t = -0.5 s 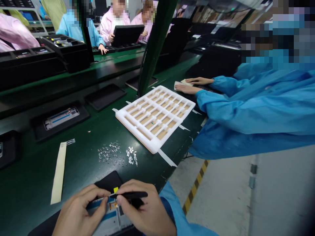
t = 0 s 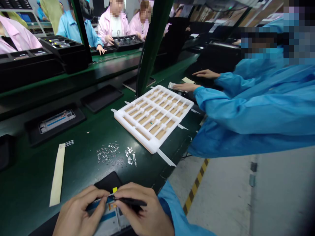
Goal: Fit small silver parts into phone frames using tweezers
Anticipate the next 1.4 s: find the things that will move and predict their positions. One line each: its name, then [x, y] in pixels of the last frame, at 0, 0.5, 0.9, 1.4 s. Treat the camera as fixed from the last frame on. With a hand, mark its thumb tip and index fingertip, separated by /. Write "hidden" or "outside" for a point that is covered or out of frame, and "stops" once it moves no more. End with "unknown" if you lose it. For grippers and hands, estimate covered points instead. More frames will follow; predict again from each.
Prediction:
black tweezers: [129, 201] [125, 207] [139, 184] [141, 182]
silver phone frame with blue strips: [109, 216] [104, 216] [104, 207] [104, 207]
left hand: [109, 197]/[110, 196] [92, 198]/[96, 190] [69, 149]/[68, 146] [67, 152]/[66, 151]
right hand: [118, 204]/[112, 201] [117, 203]/[110, 202] [131, 181]/[126, 183] [133, 180]/[127, 180]

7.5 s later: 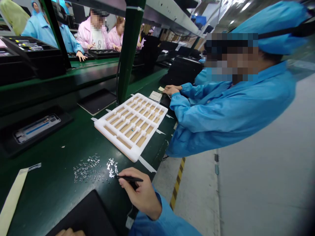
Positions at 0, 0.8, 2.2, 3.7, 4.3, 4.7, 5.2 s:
black tweezers: [130, 178] [123, 176] [130, 176] [126, 174] [125, 175] [127, 176] [130, 177]
right hand: [121, 179]/[117, 178] [111, 179]/[113, 179] [122, 176]/[118, 175] [118, 177]/[115, 175] [116, 177]/[113, 174] [118, 176]/[115, 175] [121, 178]/[119, 176]

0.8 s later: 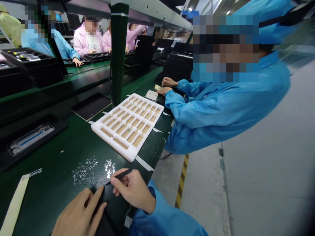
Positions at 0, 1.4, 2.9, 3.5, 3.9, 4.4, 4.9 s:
black tweezers: [120, 176] [127, 176] [123, 175] [122, 175] [124, 176] [127, 177] [125, 179]
left hand: [100, 206]/[102, 187] [102, 203]/[103, 185] [103, 198]/[108, 182] [103, 198]/[103, 185] stops
right hand: [107, 181]/[110, 180] [118, 176]/[115, 176] [115, 178]/[112, 177] [113, 178]/[110, 176] [115, 177]/[112, 176] [118, 178]/[116, 176] [117, 181]/[114, 179]

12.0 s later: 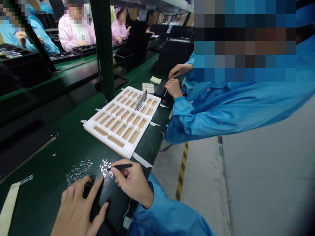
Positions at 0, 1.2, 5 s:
black tweezers: [120, 167] [115, 170] [109, 215]
right hand: [110, 169]/[110, 168] [106, 172]/[105, 173] [92, 225]/[92, 226]

